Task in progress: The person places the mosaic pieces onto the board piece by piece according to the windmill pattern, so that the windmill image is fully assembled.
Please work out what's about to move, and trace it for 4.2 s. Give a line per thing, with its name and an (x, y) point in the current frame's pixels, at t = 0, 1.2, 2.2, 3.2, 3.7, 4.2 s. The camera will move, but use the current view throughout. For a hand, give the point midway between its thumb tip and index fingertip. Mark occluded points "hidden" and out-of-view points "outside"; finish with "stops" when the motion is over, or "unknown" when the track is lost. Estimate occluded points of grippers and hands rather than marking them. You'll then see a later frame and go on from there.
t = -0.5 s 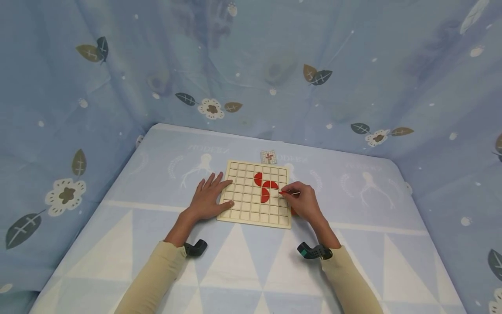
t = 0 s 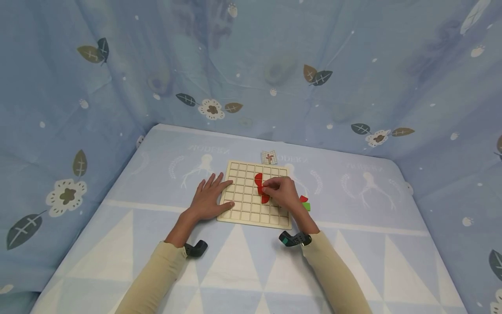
red quarter-circle mosaic piece: (304, 199) hidden (303, 198) (265, 180) (248, 188) (248, 190)
right hand: (261, 188) (272, 187) (300, 200) (262, 180) (248, 186) (248, 186)

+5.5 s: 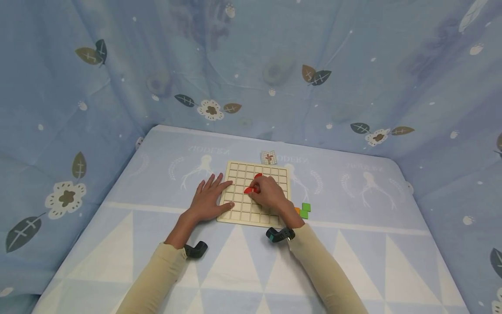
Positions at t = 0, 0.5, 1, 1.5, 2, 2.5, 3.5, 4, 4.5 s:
green square mosaic piece: (306, 207) (306, 207) (306, 207) (306, 207) (306, 207) (306, 208) (307, 212) (303, 202) (262, 199)
right hand: (248, 191) (247, 191) (243, 187) (245, 192) (257, 187) (284, 194) (306, 212) (298, 205) (261, 202)

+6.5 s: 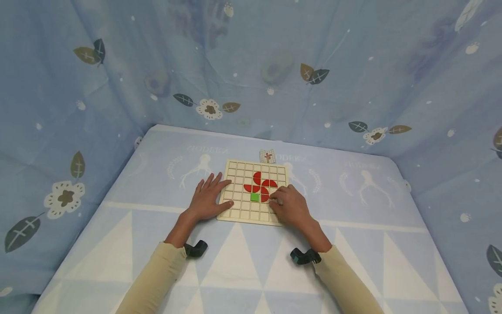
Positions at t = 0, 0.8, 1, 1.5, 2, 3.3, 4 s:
orange square mosaic piece: (295, 209) (295, 209) (292, 202) (257, 203) (254, 206) stops
green square mosaic piece: (303, 215) (303, 215) (303, 215) (303, 215) (303, 215) (304, 216) (255, 218)
right hand: (268, 202) (293, 209) (288, 205) (255, 205) (252, 209) (298, 218) (252, 219)

